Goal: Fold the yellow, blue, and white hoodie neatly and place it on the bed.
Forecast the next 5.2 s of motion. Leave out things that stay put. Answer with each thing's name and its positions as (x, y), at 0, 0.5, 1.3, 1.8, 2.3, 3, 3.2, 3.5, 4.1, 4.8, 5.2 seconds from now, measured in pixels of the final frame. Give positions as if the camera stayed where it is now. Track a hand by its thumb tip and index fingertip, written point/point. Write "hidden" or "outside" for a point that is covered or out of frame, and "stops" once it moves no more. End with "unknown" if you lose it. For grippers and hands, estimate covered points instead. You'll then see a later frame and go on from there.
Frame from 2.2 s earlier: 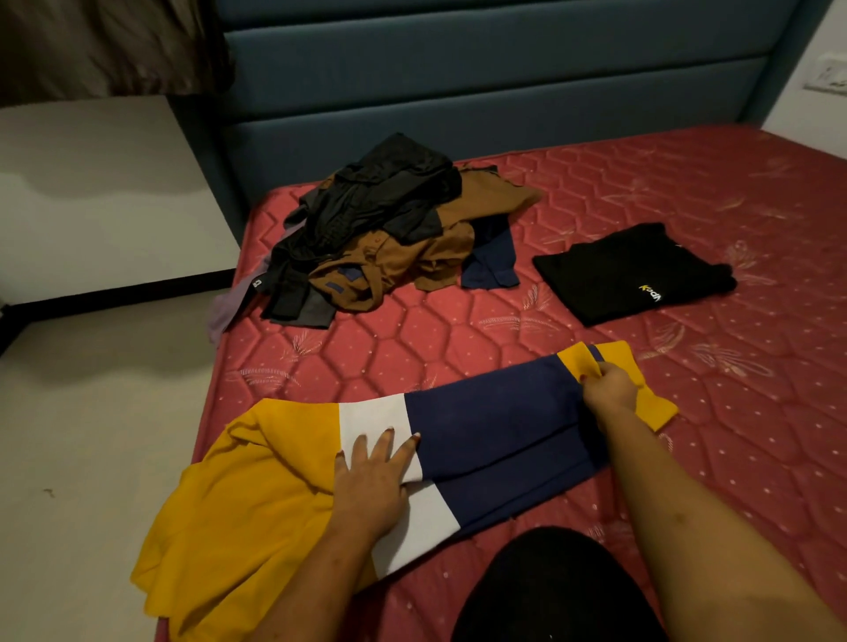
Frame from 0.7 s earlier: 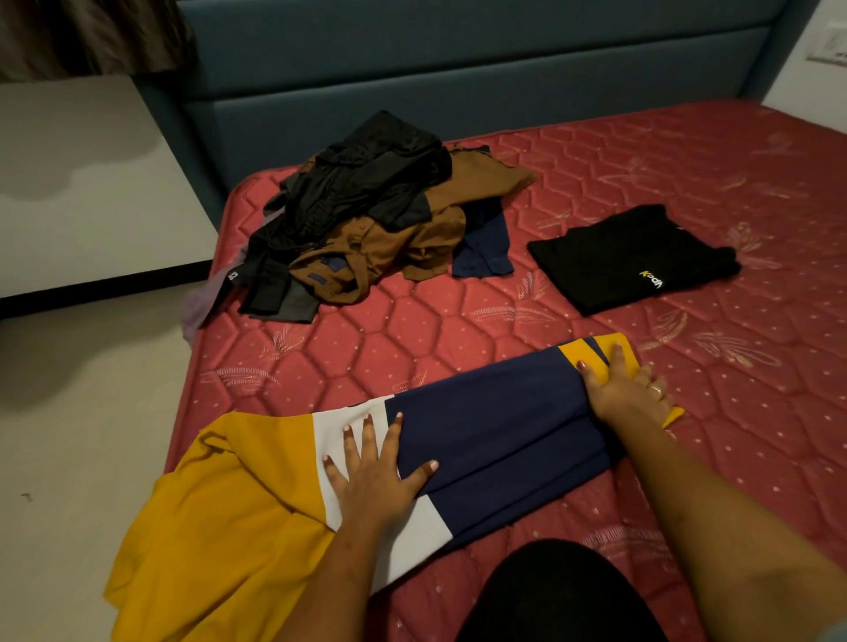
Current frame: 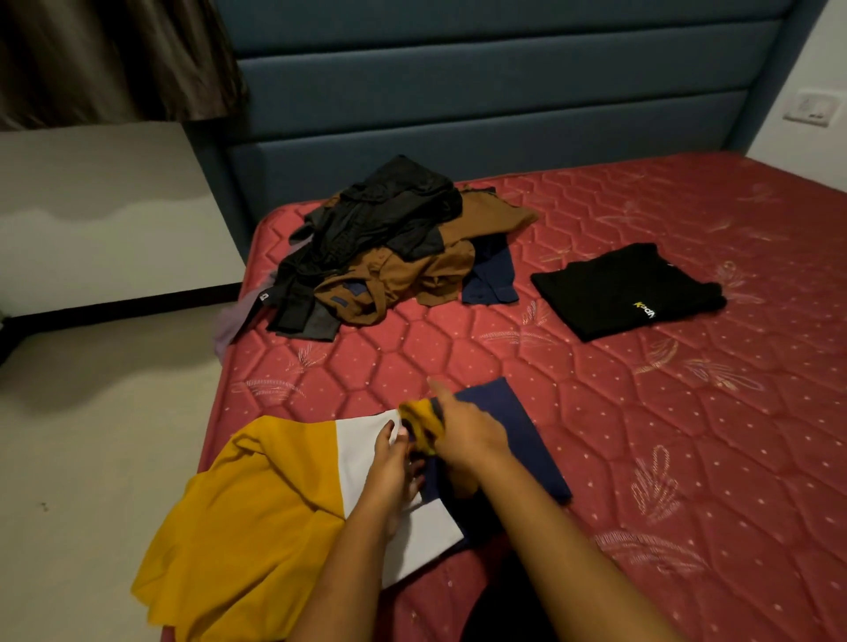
yellow, blue and white hoodie: (357, 496) (364, 490) (365, 498) (338, 497) (305, 516) (347, 504) (344, 503) (390, 488) (399, 490) (400, 488) (400, 480)
left hand: (406, 434)/(403, 417) (448, 459)/(445, 430) (454, 506)/(419, 443) (338, 507)/(327, 484) (204, 597)/(205, 633) (180, 543)/(158, 527) (188, 502)/(179, 481) (336, 552)/(359, 496) (289, 515)/(272, 486) (311, 529)/(279, 508) (364, 545)/(301, 478)
right hand: (433, 440)/(427, 386) (446, 425)/(443, 398) (494, 445)/(531, 392) (450, 397)/(424, 366) (383, 402)/(366, 373) (398, 474)/(391, 437) (396, 472)/(392, 430) (423, 413)/(404, 419) (432, 413)/(466, 389) (339, 504)/(354, 448) (450, 424)/(429, 400)

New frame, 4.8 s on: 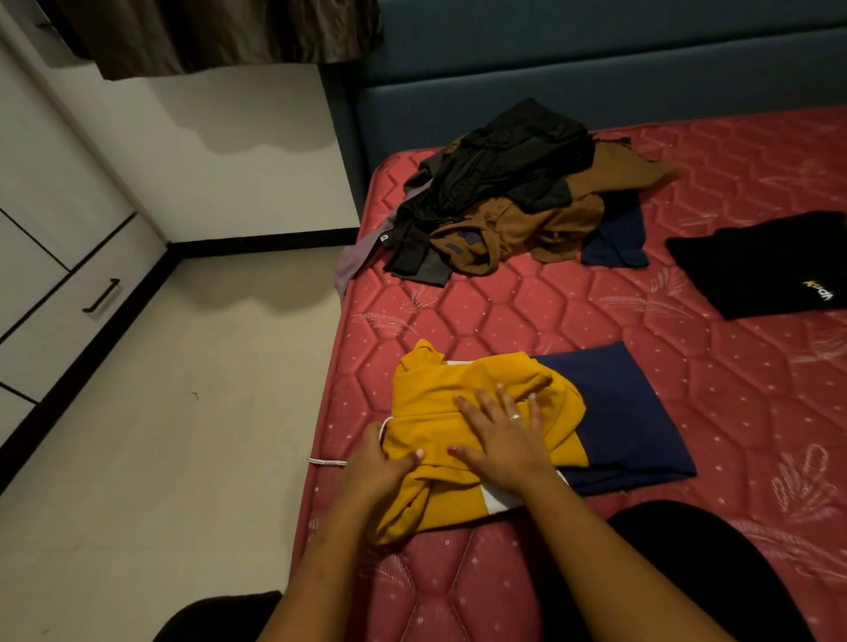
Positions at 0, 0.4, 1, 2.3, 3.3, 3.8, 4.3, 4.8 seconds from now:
yellow, blue and white hoodie: (510, 430) (512, 423) (587, 417) (567, 420) (562, 423) (566, 422) (795, 255) (807, 259)
left hand: (427, 449)/(395, 427) (474, 472)/(417, 404) (589, 455)/(557, 392) (489, 424)/(455, 372) (496, 400)/(469, 372) (520, 394)/(506, 361) (727, 240)/(713, 201) (642, 319)/(623, 283)
right hand: (453, 432)/(466, 386) (570, 379)/(549, 352) (635, 347)/(640, 313) (633, 407)/(669, 376) (650, 377)/(700, 385) (624, 373)/(654, 355) outside (767, 278)/(794, 266)

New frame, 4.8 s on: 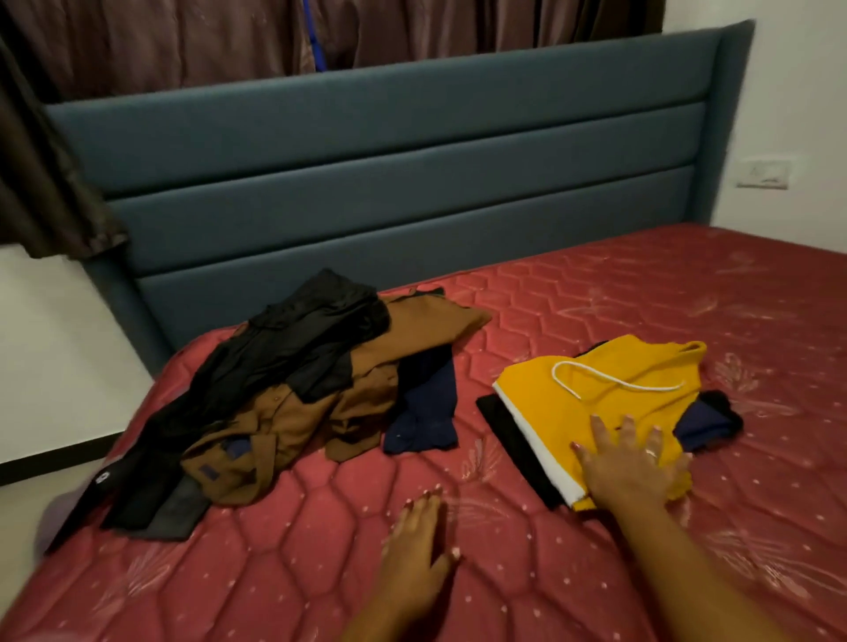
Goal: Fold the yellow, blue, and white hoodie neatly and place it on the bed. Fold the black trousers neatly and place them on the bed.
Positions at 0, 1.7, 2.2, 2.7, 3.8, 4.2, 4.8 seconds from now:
black trousers: (156, 457) hidden outside outside outside hidden outside

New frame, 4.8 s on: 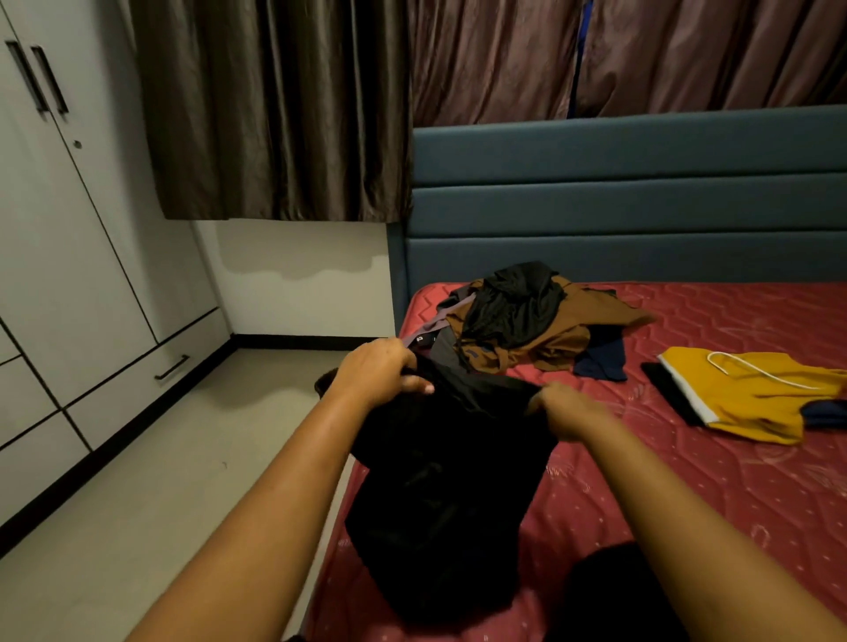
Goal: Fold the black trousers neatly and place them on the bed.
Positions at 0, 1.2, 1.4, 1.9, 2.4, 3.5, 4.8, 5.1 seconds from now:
black trousers: (443, 477) (477, 272) (488, 193) (451, 458) (447, 459) (442, 462) (420, 469) (412, 501)
left hand: (429, 389)/(411, 379) (378, 209)/(373, 193) (383, 166)/(370, 146) (376, 511)/(376, 524) (368, 547)/(356, 515) (353, 509)/(358, 487) (355, 474)/(366, 456) (259, 466)/(279, 435)
right hand: (549, 404)/(532, 397) (602, 143)/(599, 141) (641, 117)/(630, 119) (539, 530)/(538, 513) (523, 548)/(493, 508) (559, 523)/(545, 531) (459, 529)/(450, 520) (494, 606)/(473, 588)

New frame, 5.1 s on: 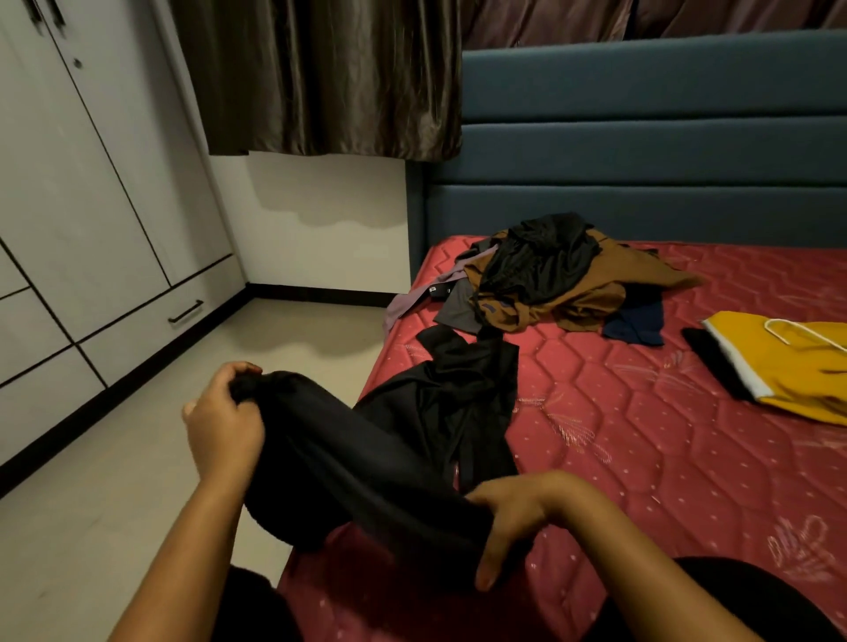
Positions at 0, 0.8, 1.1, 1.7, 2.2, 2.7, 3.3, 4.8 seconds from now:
black trousers: (404, 457) (491, 433) (479, 437) (461, 448) (436, 509) (436, 476) (466, 213) (431, 337)
left hand: (233, 404)/(256, 372) (340, 471)/(362, 453) (355, 472)/(369, 466) (374, 459)/(357, 423) (345, 496)/(387, 463) (326, 382)/(340, 367) (327, 276)/(335, 259) (407, 201)/(423, 179)
right hand: (489, 581)/(467, 558) (626, 443)/(634, 420) (449, 481)/(434, 456) (382, 479)/(358, 484) (441, 501)/(403, 494) (477, 331)/(474, 326) (625, 283)/(626, 254) (411, 187)/(428, 151)

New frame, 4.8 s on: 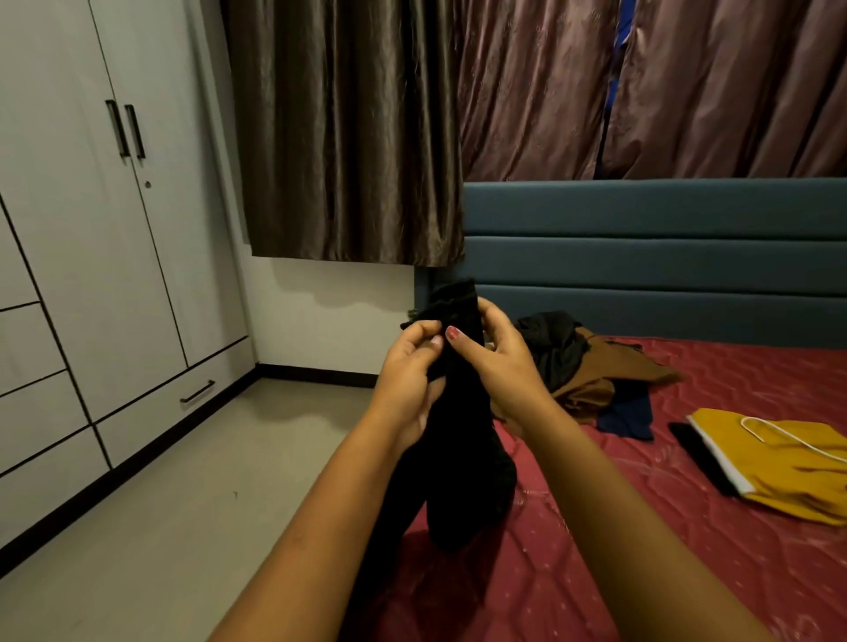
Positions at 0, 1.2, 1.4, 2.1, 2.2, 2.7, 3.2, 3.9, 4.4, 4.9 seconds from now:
black trousers: (459, 443) (434, 400) (437, 372) (383, 367) (385, 355) (398, 355) (515, 321) (545, 585) (560, 571) (562, 564)
left hand: (442, 341)/(454, 327) (441, 279)/(443, 231) (401, 231)/(396, 200) (389, 143)/(391, 101) (392, 113)/(394, 71) (322, 91)/(301, 51) (314, 281)/(309, 263) (443, 544)/(446, 523) (612, 627)/(596, 577) (617, 593)/(588, 560)
right hand: (446, 333)/(456, 304) (473, 433)/(451, 446) (535, 378)/(509, 379) (349, 502)/(358, 470) (317, 495)/(350, 458) (450, 465)/(456, 468) (752, 344)/(766, 349) (727, 614)/(724, 596) (715, 589)/(718, 582) (679, 491)/(691, 484)

